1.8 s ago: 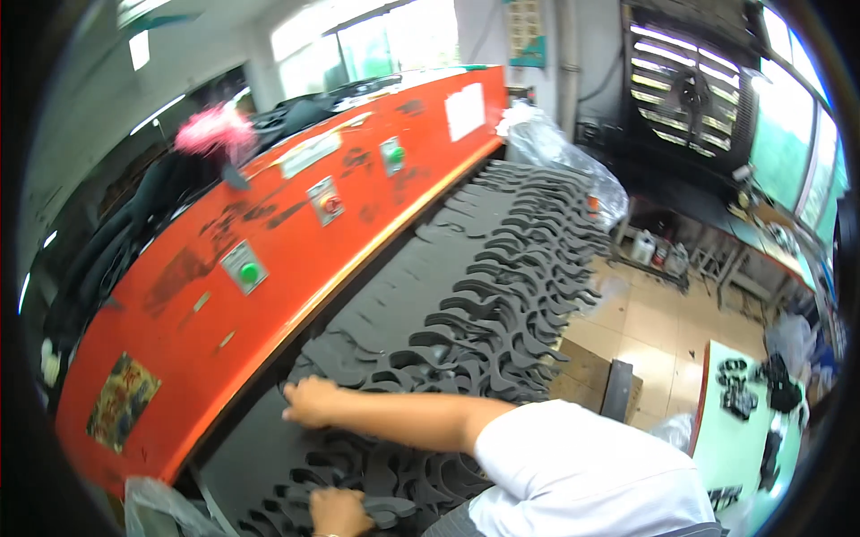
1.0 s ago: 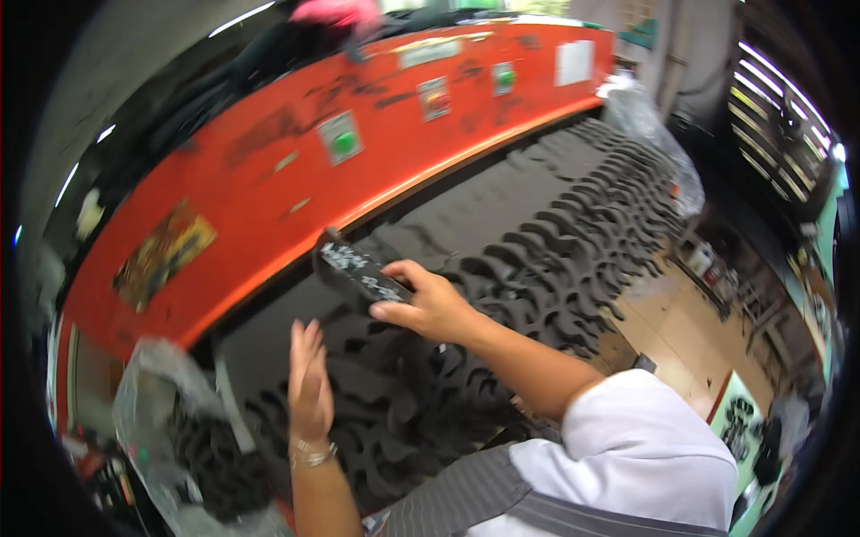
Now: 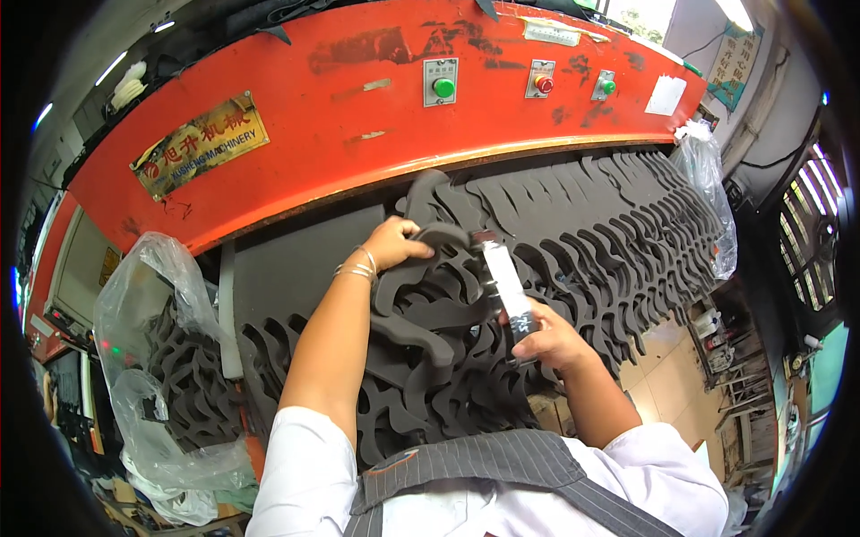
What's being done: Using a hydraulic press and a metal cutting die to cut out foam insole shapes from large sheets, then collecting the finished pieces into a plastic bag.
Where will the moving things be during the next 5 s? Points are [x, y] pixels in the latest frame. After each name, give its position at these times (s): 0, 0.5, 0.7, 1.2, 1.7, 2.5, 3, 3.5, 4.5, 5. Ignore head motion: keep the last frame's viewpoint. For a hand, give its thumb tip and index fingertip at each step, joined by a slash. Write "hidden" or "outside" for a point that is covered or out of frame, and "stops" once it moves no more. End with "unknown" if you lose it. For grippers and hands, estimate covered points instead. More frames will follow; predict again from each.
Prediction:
metal cutting die: [505, 291] [493, 206] [396, 223] [370, 238] [371, 244] hidden hidden hidden hidden [394, 239]
large gray foam sheet stack with cutouts: [490, 289] [490, 289] [490, 289] [490, 289] [490, 289] [490, 289] [490, 289] [484, 204] [499, 271] [491, 304]
bunch of curved gray foam pieces: [433, 235] [415, 253] [397, 312] [384, 353] [409, 393] stops
left hand: [430, 253]/[420, 244] [394, 304]/[390, 269] [366, 360]/[383, 298] [410, 412]/[440, 398] [366, 268]/[351, 247] [476, 123]/[471, 128] [406, 208]/[393, 192] [428, 329]/[404, 328] [439, 353]/[411, 361] [426, 488]/[436, 476]
right hand: [517, 352]/[504, 315] [514, 283]/[504, 237] [430, 282]/[419, 248] [380, 289]/[381, 241] [390, 298]/[387, 256] [637, 75]/[648, 77] [632, 103]/[631, 96] [486, 335]/[484, 304] [473, 370]/[477, 328] [388, 272]/[404, 248]

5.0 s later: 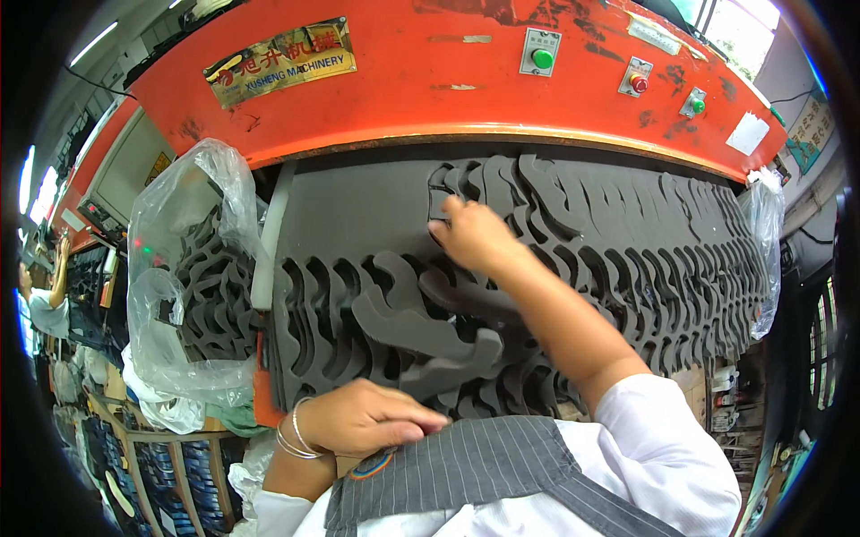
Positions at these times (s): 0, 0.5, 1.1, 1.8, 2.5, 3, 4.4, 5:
metal cutting die: [445, 196] [495, 176] [391, 225] [394, 192] [404, 216] [412, 188] hidden hidden
bunch of curved gray foam pieces: hidden [450, 201] [318, 202] [292, 201] [370, 217] [331, 125] [579, 101] [449, 340]
left hand: [422, 433]/[433, 426] [416, 305]/[417, 273] [317, 243]/[306, 210] [291, 212]/[301, 222] [374, 234]/[379, 224] [348, 149]/[352, 142] [551, 125]/[550, 113] [423, 363]/[422, 344]
right hand: [433, 226]/[452, 207] [512, 173]/[505, 171] [432, 309]/[439, 271] [384, 248]/[399, 228] [407, 274]/[406, 236] [504, 162]/[521, 117] [707, 118]/[719, 140] [496, 292]/[456, 180]

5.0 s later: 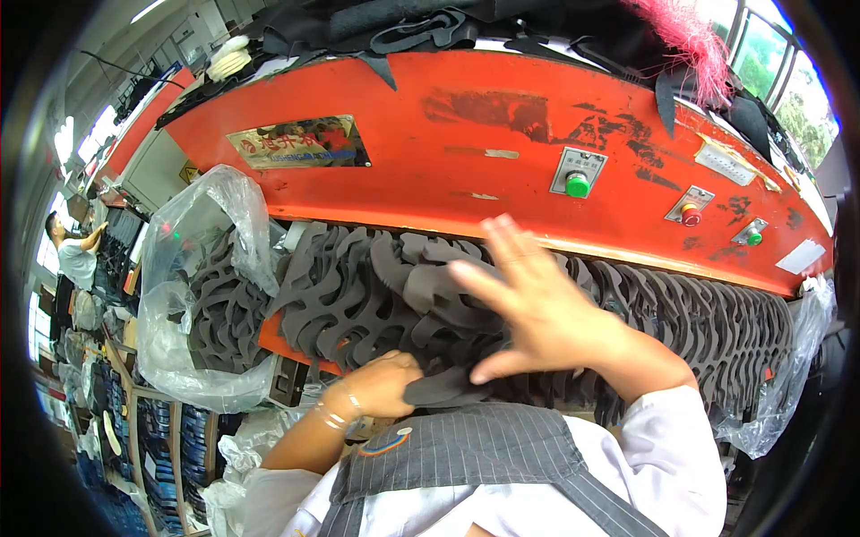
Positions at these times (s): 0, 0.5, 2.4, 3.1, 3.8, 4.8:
large gray foam sheet stack with cutouts: [537, 315] [535, 313] [543, 269] stops
clear plastic bag of foam pieces: [800, 369] [800, 369] [800, 369] [800, 369] [811, 387] [785, 367]
bunch of curved gray foam pieces: [437, 285] [424, 299] [781, 335] [766, 366] hidden hidden
bunch of curved gray foam pieces: [443, 387] [463, 377] [794, 298] [774, 311] [782, 330] hidden
left hand: [413, 404]/[418, 385] [440, 397]/[433, 370] [790, 316]/[788, 299] [776, 321]/[761, 308] [783, 338]/[771, 323] [453, 368]/[448, 354]
right hand: [484, 373]/[459, 262] [466, 327]/[439, 278] [772, 344]/[780, 337] [769, 363]/[772, 360] [756, 440]/[756, 435] [582, 276]/[577, 262]

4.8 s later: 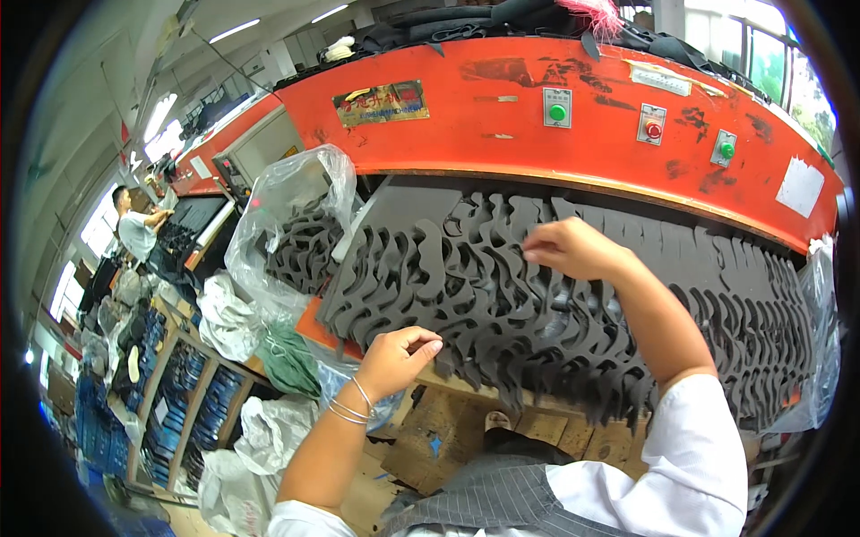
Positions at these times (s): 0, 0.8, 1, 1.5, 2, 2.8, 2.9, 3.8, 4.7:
metal cutting die: hidden [465, 218] [469, 216] [467, 201] [440, 284] outside outside outside hidden
bunch of curved gray foam pieces: hidden hidden hidden hidden [452, 285] [562, 534] outside [564, 497] [559, 213]
left hand: [436, 347]/[435, 340] [434, 287]/[419, 253] [439, 289]/[426, 262] [438, 285]/[424, 258] [432, 252]/[462, 248] [526, 536]/outside outside [550, 515]/[573, 484] [465, 205]/[449, 192]
right hand: [533, 256]/[532, 251] [453, 224]/[475, 222] [465, 220]/[482, 222] [459, 202]/[475, 205] [419, 343]/[453, 312] [470, 532]/[517, 532] outside outside [552, 236]/[569, 227]

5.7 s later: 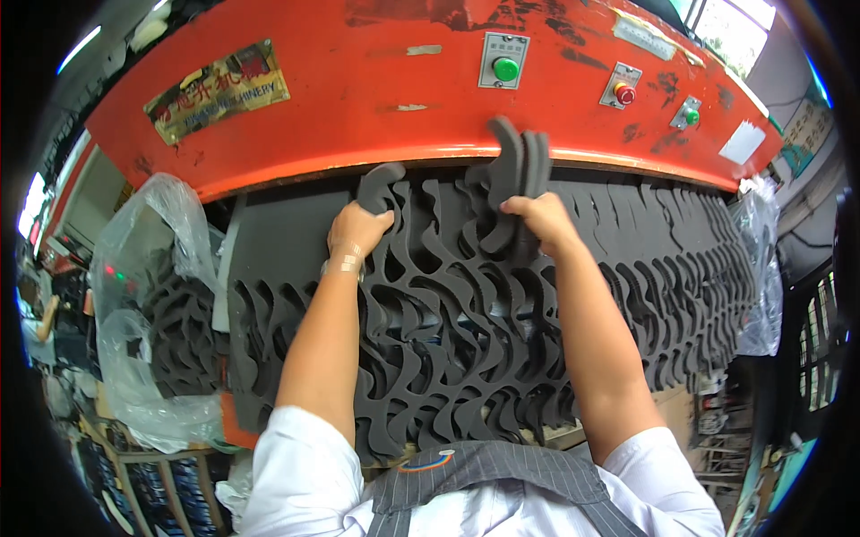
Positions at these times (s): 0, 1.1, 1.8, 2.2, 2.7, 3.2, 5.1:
bunch of curved gray foam pieces: [515, 181] [597, 224] [464, 189] [475, 190] [527, 212] [570, 189] [803, 252]
bunch of curved gray foam pieces: [376, 195] [398, 202] [396, 203] [422, 192] [382, 222] [465, 194] [785, 209]
left hand: [384, 218]/[366, 215] [403, 229]/[386, 227] [409, 222]/[402, 223] [431, 226]/[413, 223] [401, 238]/[394, 230] [472, 215]/[456, 211] [784, 220]/[785, 215]
right hand: [509, 205]/[511, 211] [581, 236]/[582, 217] [437, 215]/[451, 213] [440, 217]/[449, 223] [496, 242]/[501, 221] [562, 198]/[569, 202] [793, 254]/[792, 240]

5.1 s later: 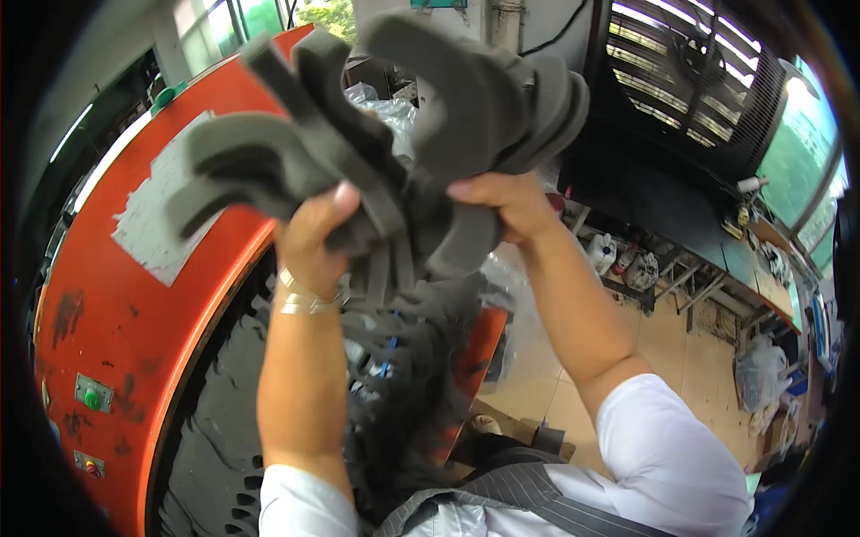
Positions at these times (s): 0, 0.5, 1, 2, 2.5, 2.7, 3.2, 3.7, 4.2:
clear plastic bag of foam pieces: [504, 262] [504, 262] [403, 193] [333, 337] stops
bunch of curved gray foam pieces: [484, 134] [415, 219] [432, 220] hidden hidden hidden hidden hidden hidden
bunch of curved gray foam pieces: [309, 168] [355, 228] hidden hidden hidden hidden hidden hidden hidden
bunch of curved gray foam pieces: hidden hidden hidden hidden [189, 512] [186, 520] [189, 512] [175, 529] [181, 509]
bunch of curved gray foam pieces: hidden hidden hidden hidden [214, 475] [215, 476] [216, 458] [212, 466] [196, 489]
left hand: [329, 195]/[339, 162] [381, 220]/[368, 211] [483, 292]/[445, 302] [180, 509]/[188, 509] [179, 512]/[178, 507] [181, 525]/[167, 509] [196, 516]/[188, 511] [195, 532]/[186, 525] [187, 508]/[186, 507]
right hand: [444, 198]/[430, 154] [397, 229]/[405, 210] [407, 230]/[409, 222] [204, 459]/[197, 432] [203, 478]/[211, 453] [194, 472]/[209, 452] [198, 457]/[200, 424] [195, 465]/[194, 425] [198, 503]/[204, 485]

